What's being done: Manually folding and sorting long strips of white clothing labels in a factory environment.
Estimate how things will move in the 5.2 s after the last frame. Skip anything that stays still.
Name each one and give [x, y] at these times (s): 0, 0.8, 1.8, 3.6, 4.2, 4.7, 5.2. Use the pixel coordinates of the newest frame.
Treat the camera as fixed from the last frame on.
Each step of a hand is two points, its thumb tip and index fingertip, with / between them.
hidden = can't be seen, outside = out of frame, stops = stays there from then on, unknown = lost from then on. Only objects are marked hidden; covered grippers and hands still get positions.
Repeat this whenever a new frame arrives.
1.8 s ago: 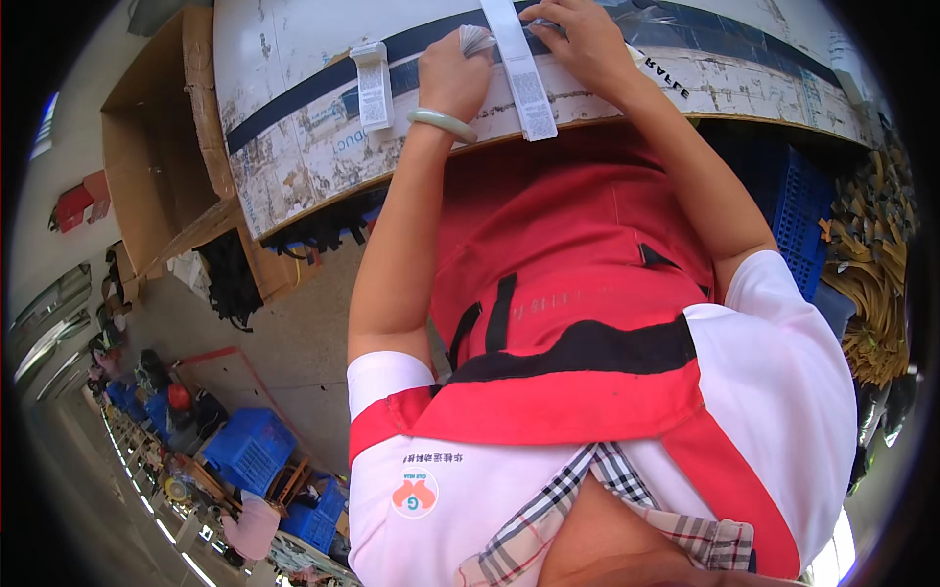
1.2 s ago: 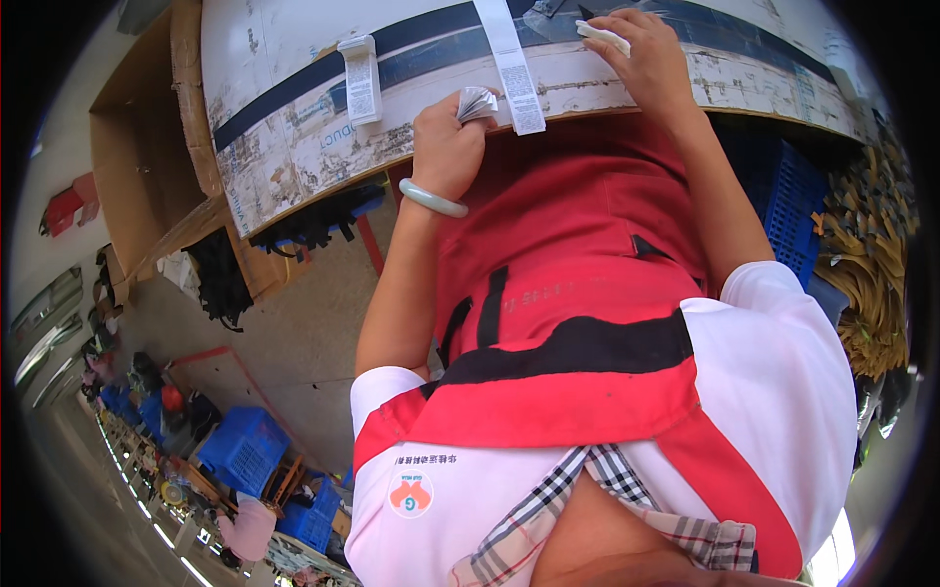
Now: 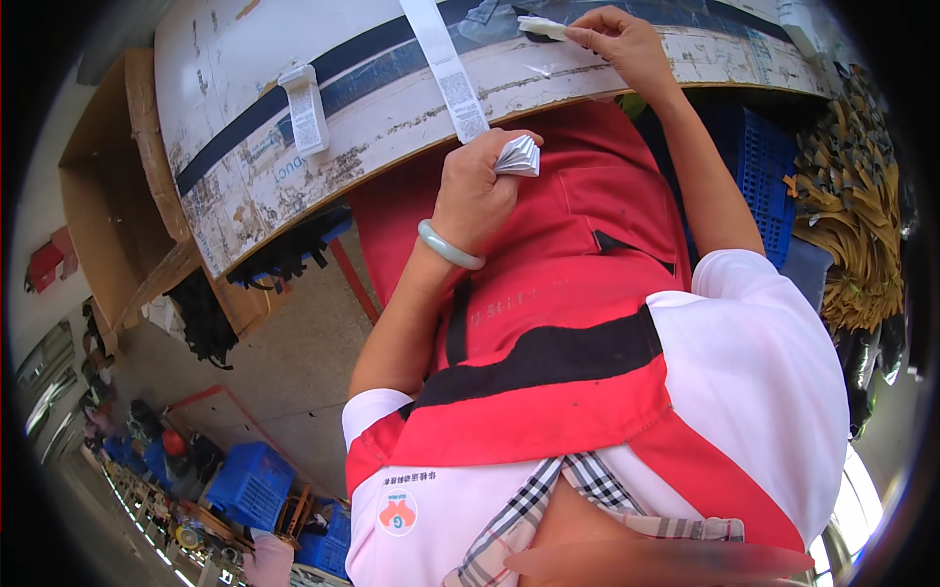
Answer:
bundle of folded white labels: [517, 157] [438, 152] [405, 145] [410, 143] [428, 155] [431, 160] [446, 161]
white printed label strip: hidden [454, 67] [450, 143] [441, 186] [445, 195] [445, 197] hidden
left hand: [514, 160]/[534, 140] [458, 153]/[469, 139] [437, 133]/[431, 123] [417, 126]/[457, 146] [460, 157]/[466, 164] [461, 160]/[467, 169] [463, 164]/[475, 172]
right hand: [577, 31]/[580, 34] [455, 62]/[448, 50] [457, 123]/[451, 116] [442, 146]/[444, 151] [449, 145]/[444, 134] [451, 150]/[450, 138] [443, 175]/[436, 147]

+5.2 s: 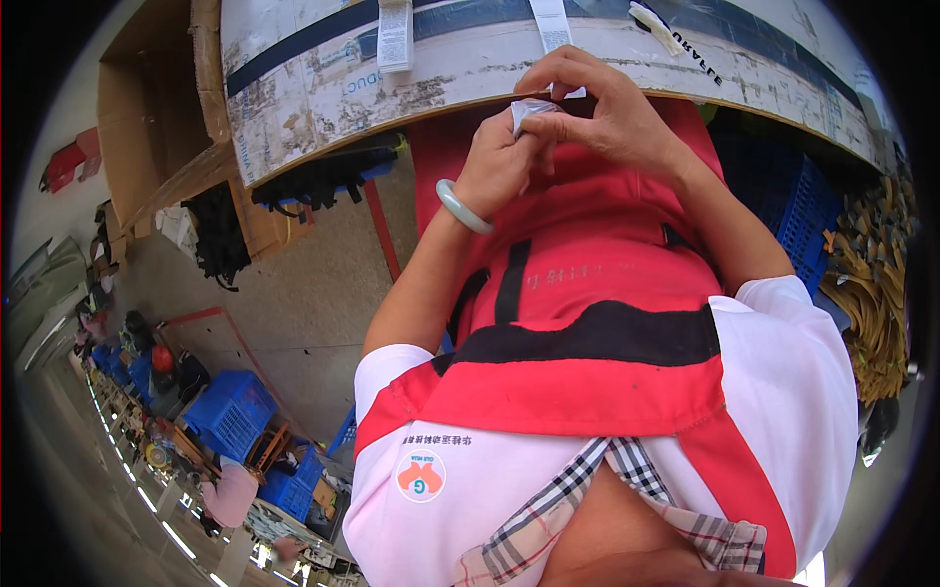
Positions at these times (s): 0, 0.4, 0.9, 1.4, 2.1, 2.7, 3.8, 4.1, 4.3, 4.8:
bundle of folded white labels: [530, 114] [522, 114] [537, 119] [500, 87] [491, 84] [510, 104] [488, 70] [485, 78] [485, 82] [487, 86]
white printed label strip: hidden hidden hidden [555, 43] [533, 96] [531, 123] hidden hidden hidden hidden
white printed label strip: hidden hidden hidden hidden hidden hidden [529, 77] [534, 83] [537, 104] [535, 106]
left hand: [548, 122]/[556, 134] [547, 115]/[560, 113] [566, 126]/[575, 142] [528, 90]/[531, 80] [524, 80]/[521, 66] [527, 74]/[556, 90] [518, 72]/[518, 57] [525, 79]/[519, 62] stops
right hand: [535, 124]/[531, 95] [537, 149]/[516, 89] [551, 104]/[550, 105] [556, 26]/[549, 14] [554, 74]/[551, 66] [539, 78]/[541, 78] [553, 52]/[543, 36] [553, 69]/[543, 62] [552, 71]/[543, 64] [547, 76]/[543, 72]

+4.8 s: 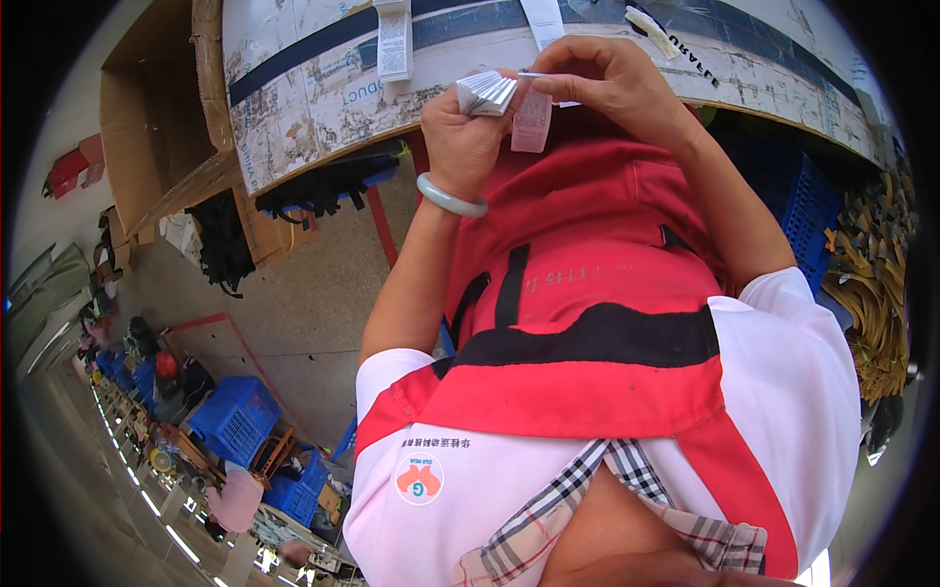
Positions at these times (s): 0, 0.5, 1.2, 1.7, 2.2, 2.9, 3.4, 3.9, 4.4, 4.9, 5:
bundle of folded white labels: [485, 94] [505, 101] [510, 109] [510, 113] [525, 119] [499, 78] [491, 83] [492, 88] [496, 92] [508, 96] [493, 97]
white printed label strip: [532, 113] [523, 141] [519, 150] [522, 154] hidden hidden hidden hidden hidden hidden hidden
white printed label strip: hidden hidden hidden hidden hidden [533, 42] [530, 99] [536, 100] [539, 113] [522, 139] [507, 143]
left hand: [522, 91]/[515, 77] [509, 85]/[552, 111] [543, 117]/[543, 131] [535, 120]/[544, 131] [552, 124]/[563, 138] [521, 71]/[517, 58] [520, 83]/[516, 66] [525, 87]/[521, 74] [521, 84]/[521, 79] [526, 88]/[553, 107] [512, 89]/[536, 104]
right hand: [543, 83]/[539, 79] [535, 90]/[532, 89] [536, 104]/[534, 91] [536, 111]/[520, 79] [543, 110]/[545, 115] [550, 35]/[540, 25] [548, 72]/[544, 67] [550, 74]/[544, 69] [549, 79]/[544, 74] [555, 59]/[549, 52] [601, 25]/[598, 15]

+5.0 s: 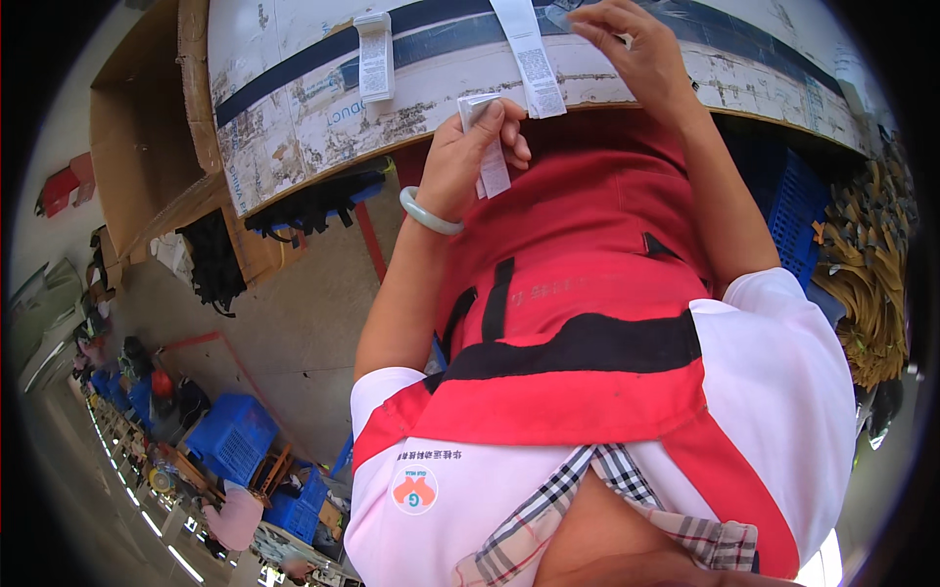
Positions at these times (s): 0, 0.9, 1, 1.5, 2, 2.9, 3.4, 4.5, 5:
bundle of folded white labels: [476, 113] [467, 102] [469, 94] [468, 105] [475, 105] [466, 91] [470, 99] [498, 160] [512, 169]
white printed label strip: hidden [523, 59] [507, 95] [513, 99] [533, 148] hidden hidden hidden hidden
white printed label strip: hidden hidden hidden hidden hidden [522, 41] [519, 113] [505, 209] hidden
left hand: [494, 104]/[519, 117] [504, 94]/[500, 82] [496, 85]/[489, 71] [508, 102]/[502, 87] [503, 94]/[519, 107] [498, 86]/[501, 83] [494, 99]/[494, 84] [523, 163]/[527, 173] [533, 180]/[534, 183]
right hand: [582, 35]/[579, 25] [526, 51]/[525, 42] [526, 73]/[518, 62] [531, 89]/[525, 81] [535, 116]/[535, 127] [525, 34]/[523, 23] [526, 87]/[519, 78] [532, 159]/[524, 151] [538, 162]/[531, 152]

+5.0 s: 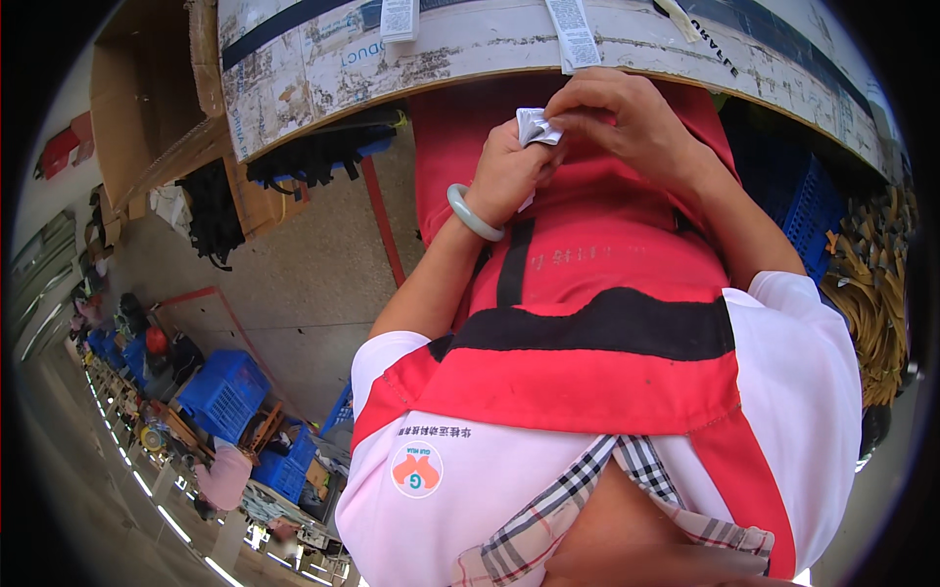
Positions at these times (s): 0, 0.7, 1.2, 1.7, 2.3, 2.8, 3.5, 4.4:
bundle of folded white labels: [538, 126] [545, 138] [548, 140] [540, 133] [540, 135] [544, 135] [547, 134] [476, 55]
left hand: [559, 140]/[559, 143] [567, 152]/[569, 158] [565, 150]/[572, 154] [567, 140]/[572, 149] [570, 145]/[576, 151] [569, 144]/[574, 151] [569, 140]/[580, 150] [502, 55]/[514, 49]
right hand: [567, 121]/[561, 110] [569, 132]/[563, 123] [571, 137]/[567, 126] [569, 132]/[567, 117] [577, 129]/[572, 120] [574, 129]/[569, 120] [561, 130]/[558, 111] [658, 3]/outside

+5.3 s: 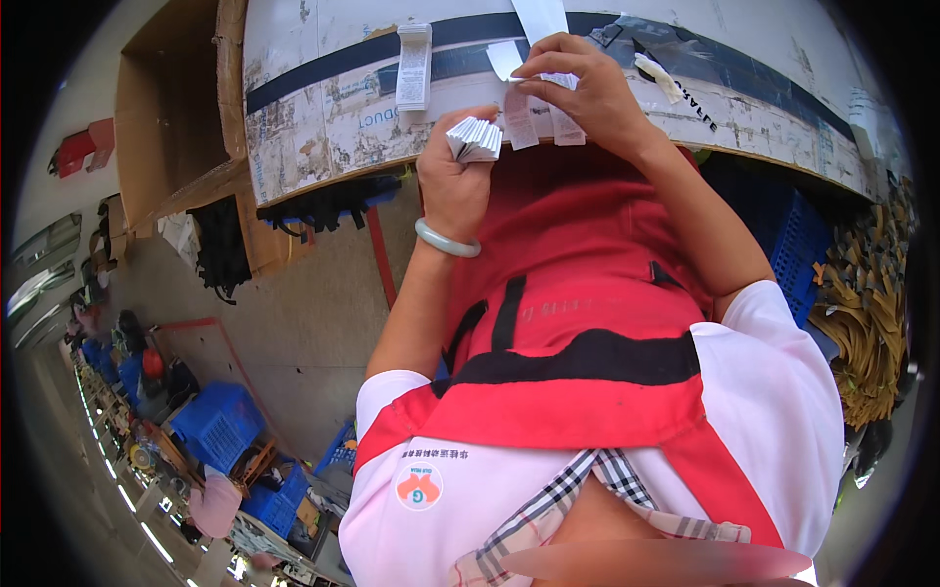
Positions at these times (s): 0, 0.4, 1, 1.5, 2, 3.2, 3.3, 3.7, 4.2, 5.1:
bundle of folded white labels: [474, 139] [483, 126] [522, 135] [507, 112] [505, 125] [506, 162] [504, 164] [489, 161] [452, 155] [454, 144]
white printed label strip: [514, 91] [531, 112] hidden hidden hidden hidden hidden hidden hidden hidden
white printed label strip: hidden hidden [554, 77] [555, 116] [545, 138] [526, 223] [525, 186] [498, 202] hidden hidden
white printed label strip: hidden hidden hidden hidden [479, 90] [479, 90] [479, 90] [479, 90] [477, 85] [511, 187]
left hand: [490, 133]/[497, 113] [507, 125]/[509, 111] [546, 144]/[547, 147] [524, 120]/[532, 101] [520, 131]/[528, 110] [484, 131]/[539, 153] [489, 134]/[550, 159] [510, 156]/[525, 165] [479, 146]/[486, 150] [489, 132]/[482, 112]
right hand: [526, 85]/[522, 77] [551, 102]/[540, 91] [569, 70]/[562, 55] [570, 94]/[559, 89] [559, 117]/[551, 112] [534, 195]/[538, 193] [531, 148]/[533, 150] [550, 58]/[551, 43] [505, 140]/[495, 102] [532, 160]/[521, 161]

